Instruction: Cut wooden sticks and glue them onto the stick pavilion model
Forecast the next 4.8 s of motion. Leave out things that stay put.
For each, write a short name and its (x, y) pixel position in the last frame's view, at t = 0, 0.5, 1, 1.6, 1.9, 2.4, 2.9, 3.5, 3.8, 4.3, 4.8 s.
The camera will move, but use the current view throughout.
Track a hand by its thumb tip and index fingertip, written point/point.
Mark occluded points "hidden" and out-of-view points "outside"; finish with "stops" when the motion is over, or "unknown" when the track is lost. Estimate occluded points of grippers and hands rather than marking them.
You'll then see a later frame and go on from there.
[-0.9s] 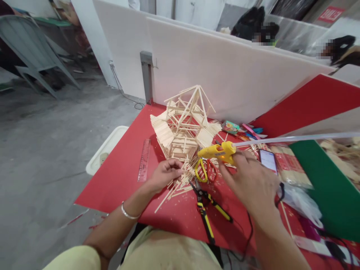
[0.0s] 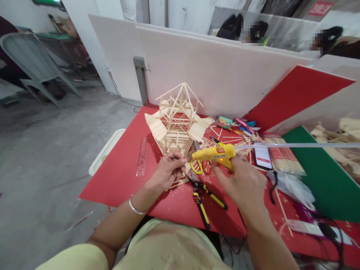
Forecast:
yellow hot glue gun: (217, 154) (221, 151) (195, 128) (194, 127) (194, 127) (194, 127) (195, 127) (195, 125) (196, 128) stops
short wooden stick: (183, 156) (186, 163) (176, 155) (180, 163) (181, 162) (180, 157) (178, 147) stops
left hand: (187, 161)/(181, 158) (190, 167)/(184, 165) (180, 158)/(178, 159) (183, 163)/(180, 165) (185, 166)/(182, 166) (181, 160)/(182, 163) (180, 151)/(177, 150) stops
right hand: (216, 163)/(228, 160) (218, 159)/(231, 155) (200, 137)/(204, 127) (199, 137)/(203, 128) (199, 137)/(203, 128) (198, 137)/(202, 127) (200, 137)/(204, 126) (200, 134)/(203, 127) (201, 137)/(205, 129) stops

